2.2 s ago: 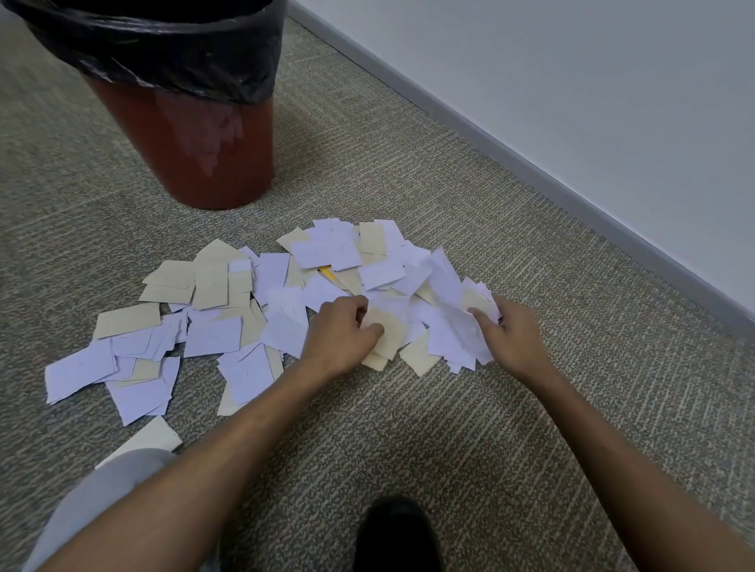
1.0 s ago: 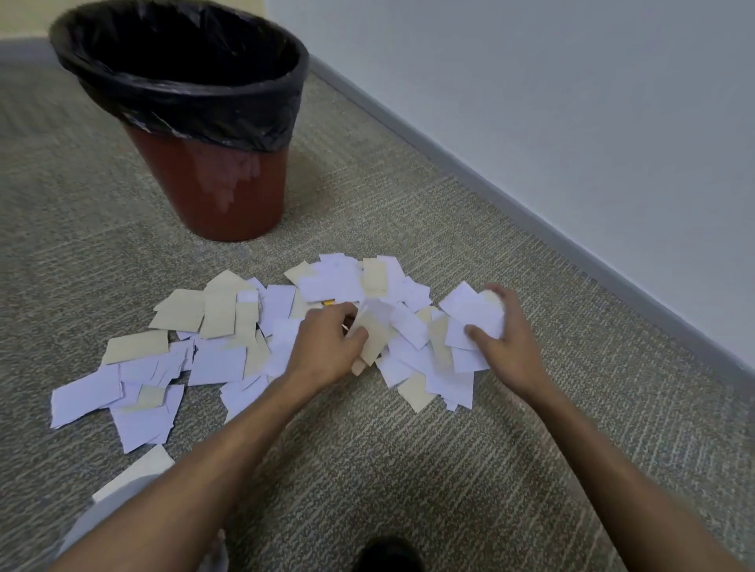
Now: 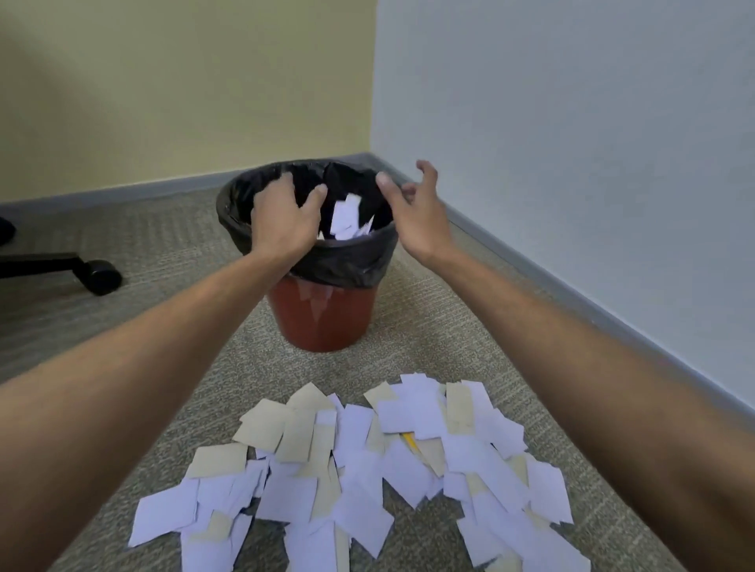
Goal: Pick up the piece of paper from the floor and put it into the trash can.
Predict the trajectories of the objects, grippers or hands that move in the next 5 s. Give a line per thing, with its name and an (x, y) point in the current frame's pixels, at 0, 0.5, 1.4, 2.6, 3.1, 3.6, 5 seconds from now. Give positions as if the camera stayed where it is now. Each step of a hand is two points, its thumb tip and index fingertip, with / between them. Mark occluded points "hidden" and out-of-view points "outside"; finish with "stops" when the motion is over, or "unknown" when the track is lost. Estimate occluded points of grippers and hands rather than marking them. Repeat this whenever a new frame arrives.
small bunch of white paper scraps: (406, 473) (406, 473) (403, 474) (506, 507) (499, 495) (472, 455) hidden
bunch of white paper scraps: hidden hidden (490, 461) (549, 496) (546, 504) (570, 478) hidden
left hand: (321, 191)/(302, 191) (397, 462)/(384, 444) (391, 469)/(395, 433) (496, 498)/(495, 476) (475, 482)/(490, 474) (460, 441)/(453, 446) (256, 443)/(251, 452)
right hand: (384, 184)/(415, 169) (446, 448)/(455, 411) (506, 449)/(500, 444) (547, 493)/(558, 475) (530, 504)/(531, 479) (563, 458)/(562, 448) (370, 412)/(378, 389)

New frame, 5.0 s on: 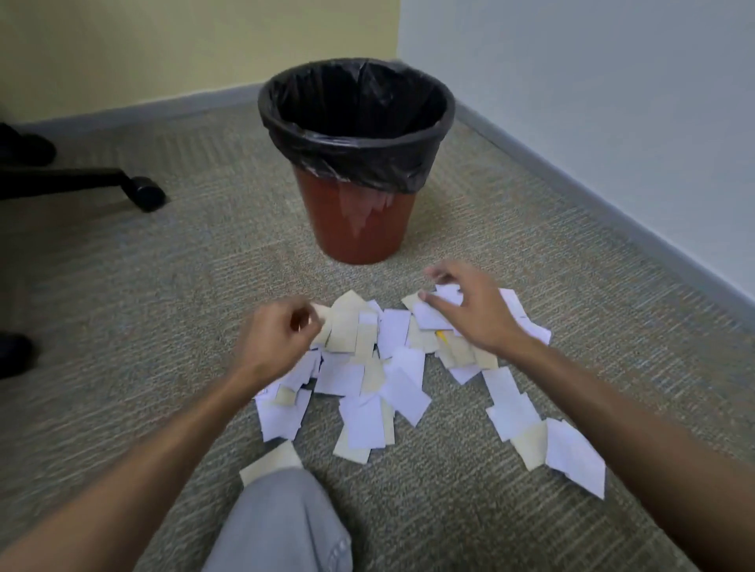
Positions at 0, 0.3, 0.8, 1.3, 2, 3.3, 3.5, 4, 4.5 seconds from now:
bunch of beige and white paper scraps: (271, 462) (271, 462) (270, 460) (273, 382) (287, 365) (297, 29) (328, 43) hidden hidden
bunch of beige and white paper scraps: (363, 425) (363, 425) (353, 425) (381, 375) (360, 371) (410, 57) (401, 50) hidden hidden
left hand: (318, 326)/(313, 333) (281, 456)/(256, 447) (268, 479)/(257, 476) (258, 378)/(260, 376) (285, 365)/(286, 351) (310, 45)/(294, 27) (337, 54)/(319, 43) (312, 165)/(299, 178) (364, 354)/(326, 311)
right hand: (417, 302)/(423, 285) (368, 449)/(363, 389) (365, 442)/(368, 408) (389, 376)/(389, 364) (355, 364)/(366, 368) (411, 69)/(419, 56) (401, 61)/(412, 48) (406, 201)/(414, 186) (371, 331)/(368, 299)

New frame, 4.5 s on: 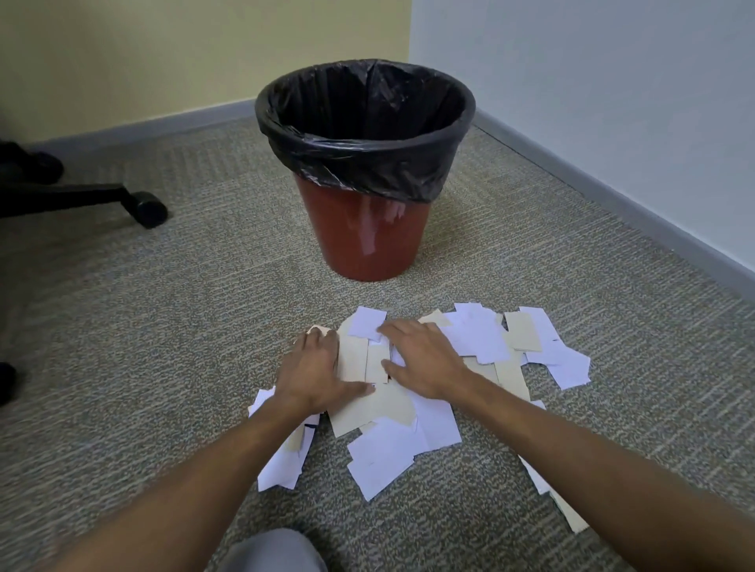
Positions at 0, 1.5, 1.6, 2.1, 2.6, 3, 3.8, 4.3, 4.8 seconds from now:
bunch of beige paper scraps: (321, 336) (290, 335) (292, 333) (290, 326) (307, 122) (338, 109) hidden hidden hidden
bunch of white and beige paper scraps: (365, 323) (353, 342) (348, 351) (361, 329) (428, 65) (389, 108) hidden hidden hidden
bunch of mostly white paper scraps: (283, 453) (283, 453) (283, 453) (283, 453) (283, 453) (283, 453) (292, 431) (272, 432) (252, 458)
small stack of beige and white paper scraps: hidden (342, 403) (342, 403) (342, 403) (342, 403) (342, 403) (342, 403) (353, 413) (351, 441)
left hand: (374, 387)/(332, 335) (284, 339)/(280, 330) (286, 337)/(281, 329) (283, 330)/(278, 326) (296, 132)/(293, 127) (337, 64)/(321, 103) (309, 419)/(292, 368) (281, 402)/(278, 402) (259, 423)/(261, 429)
right hand: (382, 360)/(378, 323) (352, 355)/(369, 324) (351, 362)/(367, 331) (371, 325)/(375, 324) (433, 79)/(448, 72) (396, 17)/(424, 23) (336, 419)/(361, 365) (355, 397)/(367, 385) (355, 426)/(359, 405)

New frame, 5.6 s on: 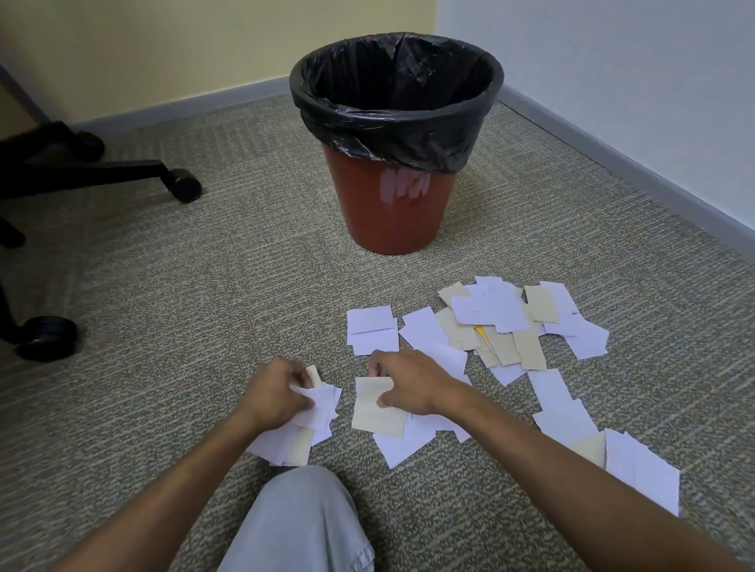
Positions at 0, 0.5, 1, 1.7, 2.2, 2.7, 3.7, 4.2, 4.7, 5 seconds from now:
bunch of mostly white paper scraps: (300, 419) (311, 332) outside hidden hidden hidden hidden hidden hidden hidden
small stack of beige and white paper scraps: (379, 406) (397, 312) outside hidden hidden hidden hidden hidden hidden hidden
small bunch of white paper scraps: hidden (404, 432) (404, 432) (404, 432) (415, 434) (406, 434) (430, 424) (436, 429) (431, 427) (424, 375)
bunch of white paper scraps: hidden (460, 412) (460, 412) (460, 412) (457, 400) (457, 393) (461, 373) (448, 369) (469, 363) (501, 323)
left hand: (311, 405)/(305, 393) (318, 300)/(314, 285) outside (392, 288)/(380, 274) (416, 439)/(388, 386) (407, 441)/(386, 420) (410, 423)/(405, 397) (416, 436)/(418, 390) (417, 428)/(411, 426) (411, 385)/(408, 379)
right hand: (379, 401)/(374, 376) (410, 303)/(409, 294) outside (463, 236)/(467, 225) (444, 406)/(467, 386) (456, 385)/(453, 378) (462, 365)/(473, 351) (441, 374)/(465, 346) (474, 359)/(479, 365) (511, 331)/(531, 347)

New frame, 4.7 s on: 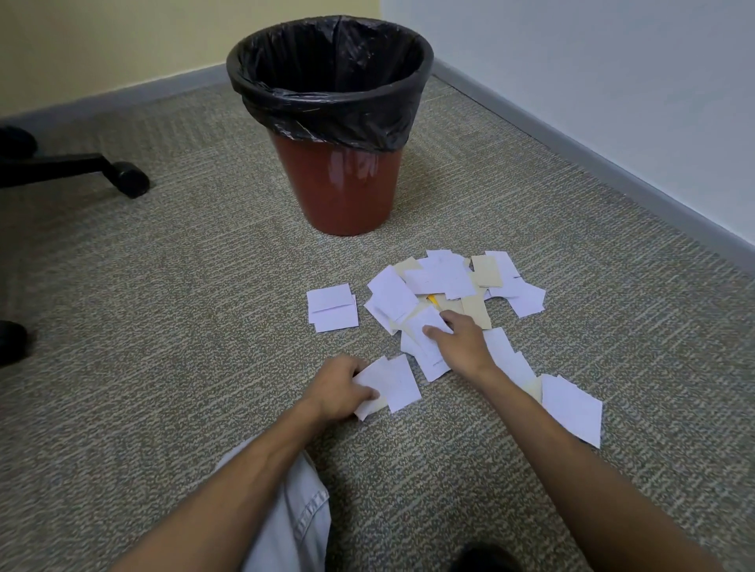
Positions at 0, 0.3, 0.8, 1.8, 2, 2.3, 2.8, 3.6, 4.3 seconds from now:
small bunch of white paper scraps: (387, 386) (374, 338) (307, 2) hidden hidden hidden hidden hidden hidden
bunch of white paper scraps: (419, 327) (439, 286) outside hidden hidden hidden hidden hidden hidden
bunch of white and beige paper scraps: (332, 308) (332, 308) (332, 308) (332, 308) (340, 303) (343, 302) (350, 280) (360, 299) (371, 318)
bunch of white and beige paper scraps: hidden hidden (386, 308) (386, 308) (386, 308) (382, 320) (436, 248) (419, 270) (463, 291)
left hand: (376, 391)/(371, 389) (367, 351)/(364, 345) (321, 39)/(312, 30) (348, 293)/(324, 256) (351, 330)/(333, 279) (341, 318)/(335, 292) (332, 290)/(345, 260) (353, 313)/(350, 307) (369, 328)/(360, 305)
right hand: (425, 324)/(432, 329) (452, 293)/(472, 306) (408, 5)/outside (393, 280)/(395, 265) (382, 307)/(385, 280) (377, 314)/(379, 301) (440, 237)/(436, 233) (441, 288)/(442, 285) (481, 284)/(465, 275)

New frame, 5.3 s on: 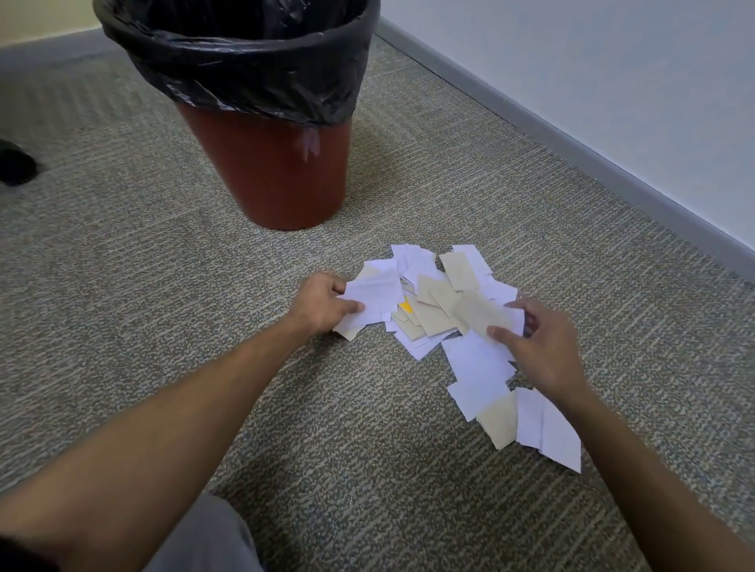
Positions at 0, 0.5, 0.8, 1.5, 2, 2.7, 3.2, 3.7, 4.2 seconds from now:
bunch of white and beige paper scraps: (368, 300) (351, 308) (365, 341) (466, 426) (456, 424) (352, 188) outside hidden hidden
bunch of white and beige paper scraps: (491, 317) (486, 336) (556, 343) (533, 433) (529, 441) (517, 208) outside hidden hidden
left hand: (362, 307)/(350, 307) (346, 318)/(336, 297) (362, 347)/(354, 324) (456, 419)/(455, 407) (442, 419)/(440, 407) (341, 191)/(332, 197) outside (254, 110)/(233, 92) (426, 403)/(418, 402)
right hand: (495, 328)/(503, 309) (496, 343)/(497, 333) (563, 347)/(560, 336) (526, 432)/(542, 389) (515, 444)/(522, 396) (528, 186)/(524, 172) outside (458, 130)/(460, 121) (544, 433)/(547, 415)

